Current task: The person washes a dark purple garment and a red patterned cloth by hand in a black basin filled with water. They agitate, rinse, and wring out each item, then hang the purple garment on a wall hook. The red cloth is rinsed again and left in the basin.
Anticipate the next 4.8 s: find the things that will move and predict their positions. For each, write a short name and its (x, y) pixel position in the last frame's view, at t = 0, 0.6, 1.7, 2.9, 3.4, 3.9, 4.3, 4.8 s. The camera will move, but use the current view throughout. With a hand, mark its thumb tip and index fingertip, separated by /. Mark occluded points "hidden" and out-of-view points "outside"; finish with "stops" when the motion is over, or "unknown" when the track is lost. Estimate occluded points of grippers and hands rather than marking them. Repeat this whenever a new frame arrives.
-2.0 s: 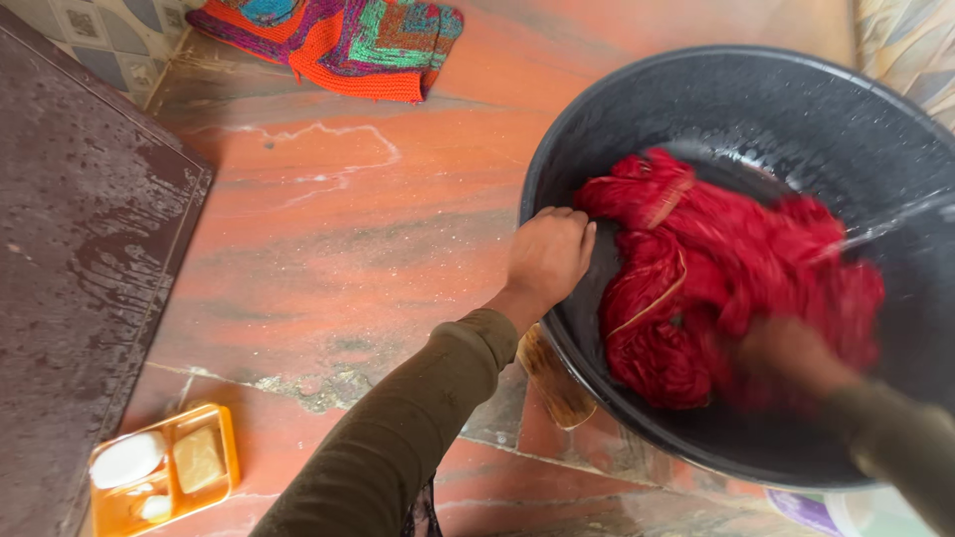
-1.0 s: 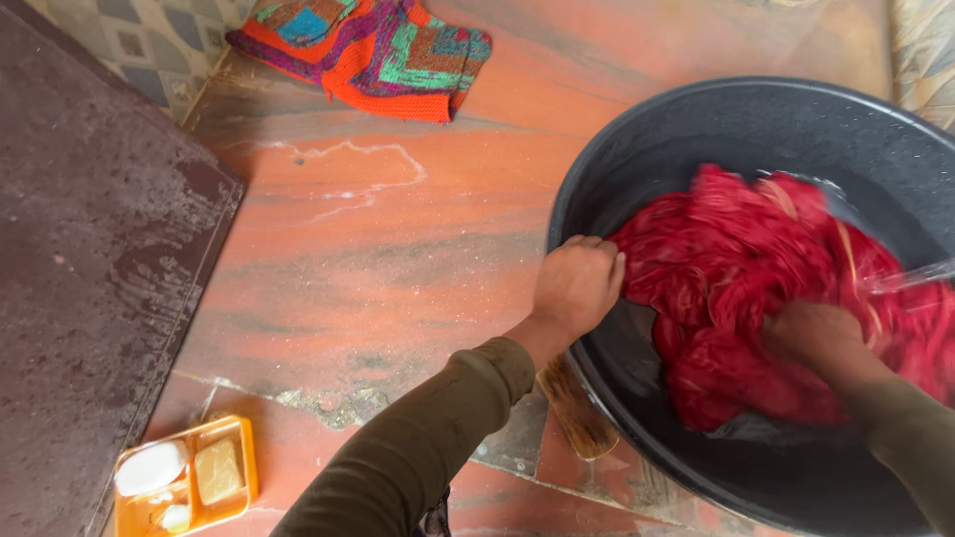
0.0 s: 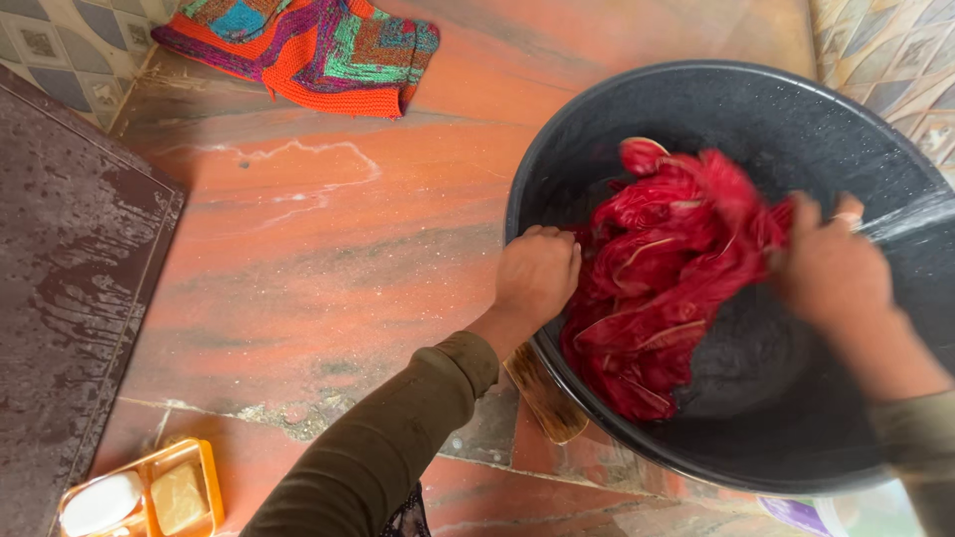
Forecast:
red patterned cloth: (664, 268) (685, 267) outside outside outside outside outside outside
left hand: (575, 247)/(564, 259) (630, 281)/(608, 253) unknown
right hand: (768, 242)/(793, 209) (697, 316)/(697, 311) unknown

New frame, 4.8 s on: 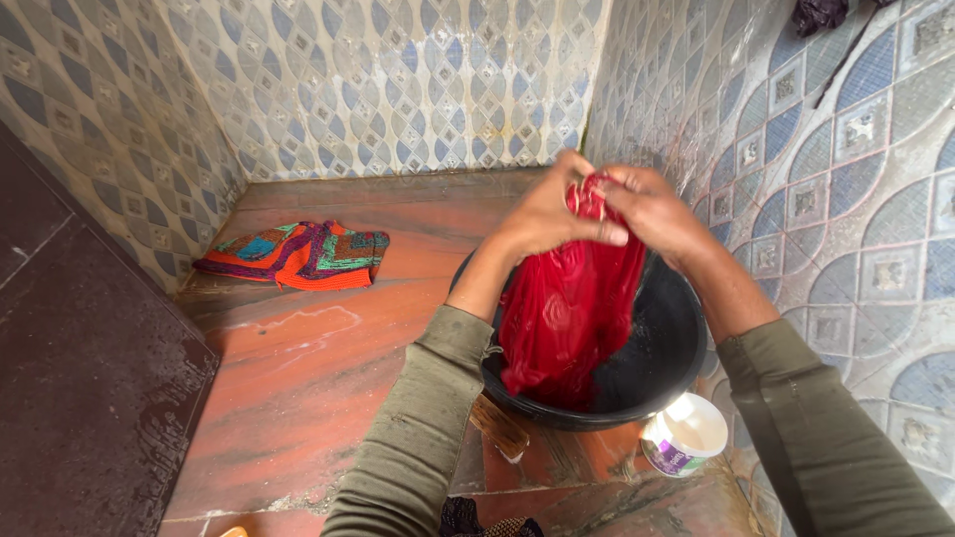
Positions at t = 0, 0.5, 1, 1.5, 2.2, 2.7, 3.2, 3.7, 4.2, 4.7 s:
red patterned cloth: (571, 298) (551, 269) (562, 292) (548, 266) (542, 283) (559, 282) (544, 254) (555, 281) (556, 278) (556, 259)
left hand: (617, 221)/(592, 188) (550, 121)/(544, 138) (608, 211)/(588, 167) (558, 132)/(554, 140) (498, 124)/(487, 135) (584, 182)/(582, 175) (521, 104)/(520, 97) (513, 124)/(499, 108) (570, 180)/(564, 151) (505, 133)/(494, 121)
right hand: (600, 191)/(590, 206) (584, 253)/(583, 249) (604, 185)/(594, 195) (591, 255)/(593, 261) (610, 196)/(617, 194) (592, 175)/(587, 180) (627, 219)/(628, 237) (614, 197)/(625, 207) (596, 214)/(593, 196) (663, 175)/(660, 200)

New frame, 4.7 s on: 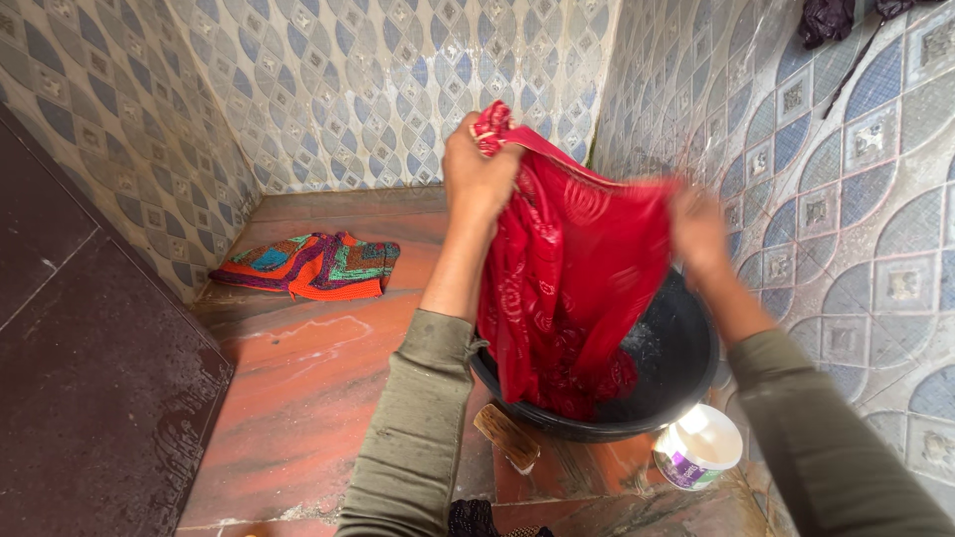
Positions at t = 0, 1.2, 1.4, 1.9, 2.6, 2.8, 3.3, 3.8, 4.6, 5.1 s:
red patterned cloth: (567, 268) (550, 268) (557, 269) (564, 306) (552, 260) (563, 253) (567, 268) (583, 298) (566, 271) (569, 289)
left hand: (517, 143)/(505, 131) (483, 125)/(483, 105) (502, 131)/(498, 113) (611, 237)/(605, 218) (517, 141)/(496, 128) (493, 123)/(466, 109) (505, 145)/(477, 136) (605, 223)/(598, 210) (516, 161)/(510, 143) (606, 182)/(586, 162)
right hand: (676, 184)/(672, 209) (647, 266)/(647, 262) (695, 197)/(685, 196) (612, 207)/(600, 186) (652, 253)/(655, 239) (725, 197)/(714, 181) (683, 190)/(684, 176) (624, 200)/(616, 184) (697, 214)/(685, 216) (574, 229)/(568, 211)

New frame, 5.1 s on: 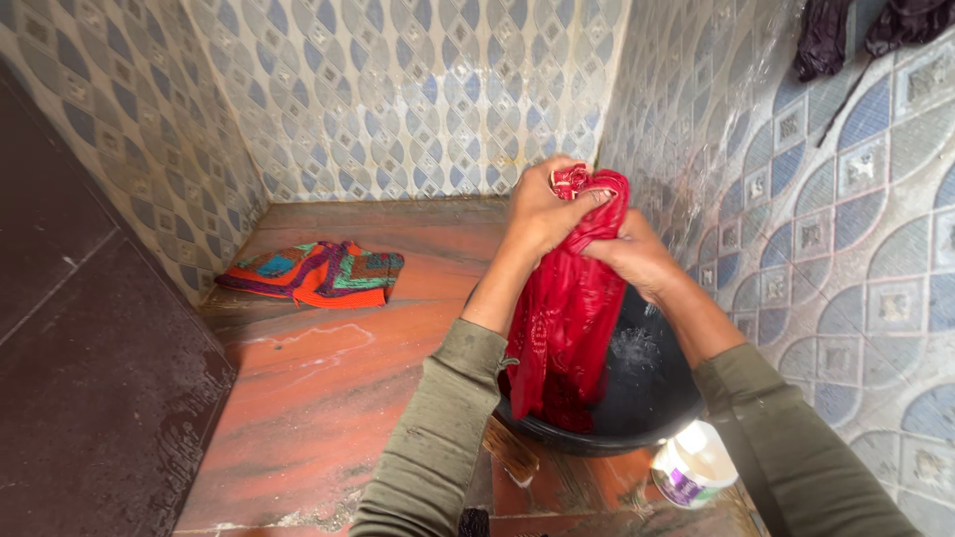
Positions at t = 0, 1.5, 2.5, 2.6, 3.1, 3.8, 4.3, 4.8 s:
red patterned cloth: (570, 298) (584, 287) (576, 294) (576, 293) (625, 274) (595, 294) (616, 267) (639, 274)
left hand: (608, 196)/(588, 177) (590, 186)/(583, 178) (570, 187)/(562, 182) (581, 188)/(569, 192) (549, 236)/(545, 221) (603, 180)/(592, 180) (571, 209)/(554, 202) (561, 221)/(559, 214)
right hand: (576, 241)/(570, 224) (604, 207)/(602, 183) (588, 224)/(579, 189) (598, 209)/(596, 174) (720, 147)/(741, 116) (609, 212)/(602, 187) (676, 150)/(694, 128) (773, 137)/(798, 121)

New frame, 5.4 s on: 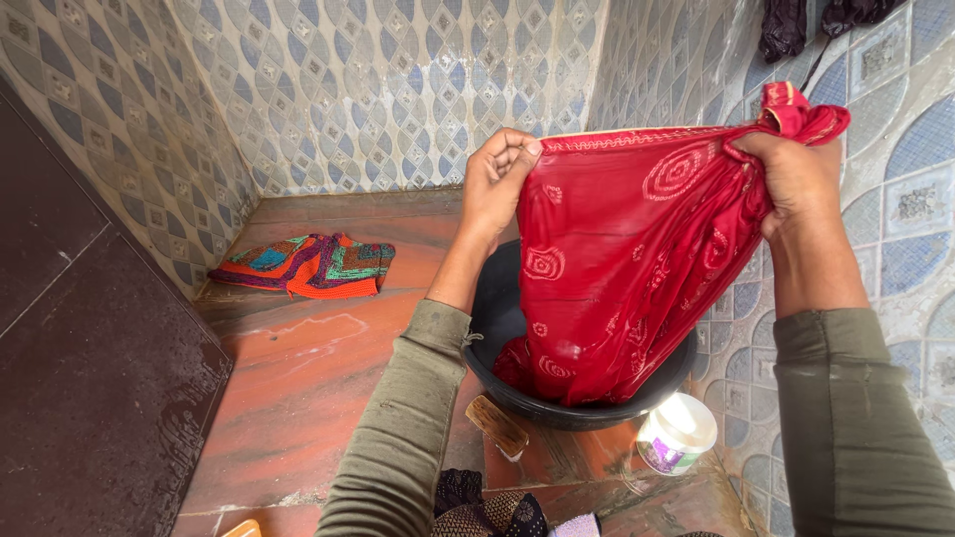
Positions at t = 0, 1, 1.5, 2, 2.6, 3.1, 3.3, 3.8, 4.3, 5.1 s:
red patterned cloth: (627, 254) (656, 252) (617, 265) (612, 267) (667, 255) (632, 276) (613, 285) (649, 267) (655, 228) (644, 266)
left hand: (541, 152)/(544, 155) (543, 230)/(526, 243) (602, 169)/(597, 162) (604, 179)/(599, 175) (594, 257)/(585, 266) (585, 178)/(579, 167) (599, 173)/(601, 153) (616, 202)/(589, 218) (512, 73)/(519, 76) (567, 132)/(549, 129)
right hand: (737, 137)/(761, 113) (824, 89)/(856, 77) (637, 165)/(651, 108) (643, 150)/(657, 116) (784, 96)/(829, 76) (677, 154)/(675, 119) (604, 191)/(597, 169) (710, 100)/(736, 69) (899, 73)/(929, 65) (809, 92)/(854, 82)

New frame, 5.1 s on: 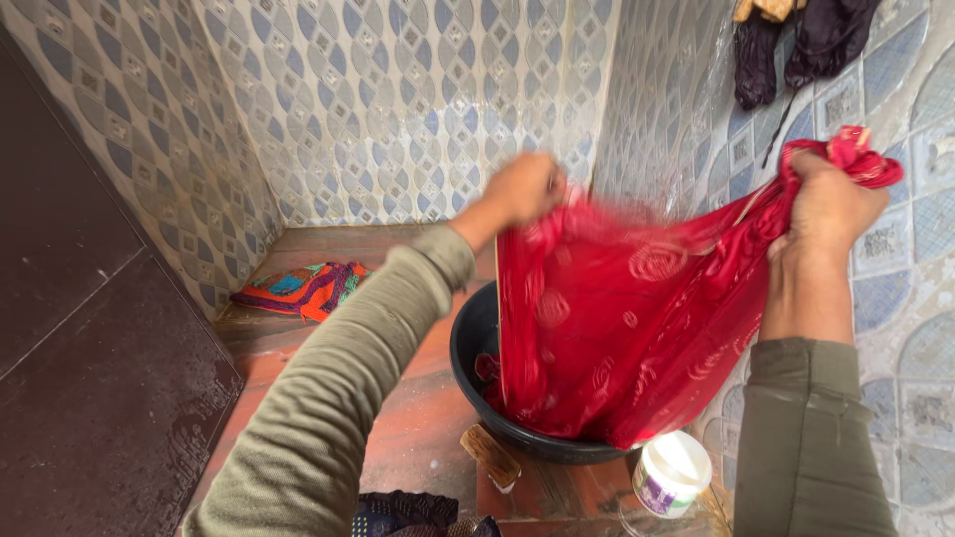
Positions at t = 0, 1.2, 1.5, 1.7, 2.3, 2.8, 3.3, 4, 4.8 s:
red patterned cloth: (642, 306) (641, 297) (638, 252) (640, 299) (624, 302) (668, 301) (648, 253) (619, 296) (646, 294)
left hand: (570, 181)/(554, 178) (542, 200)/(530, 212) unknown
right hand: (791, 151)/(832, 144) (828, 135)/(870, 131) (811, 136)/(846, 133) (807, 143)/(844, 138) (639, 183)/(643, 169) (788, 138)/(826, 118) (850, 117)/(864, 117) (651, 163)/(669, 143) (753, 143)/(780, 134)

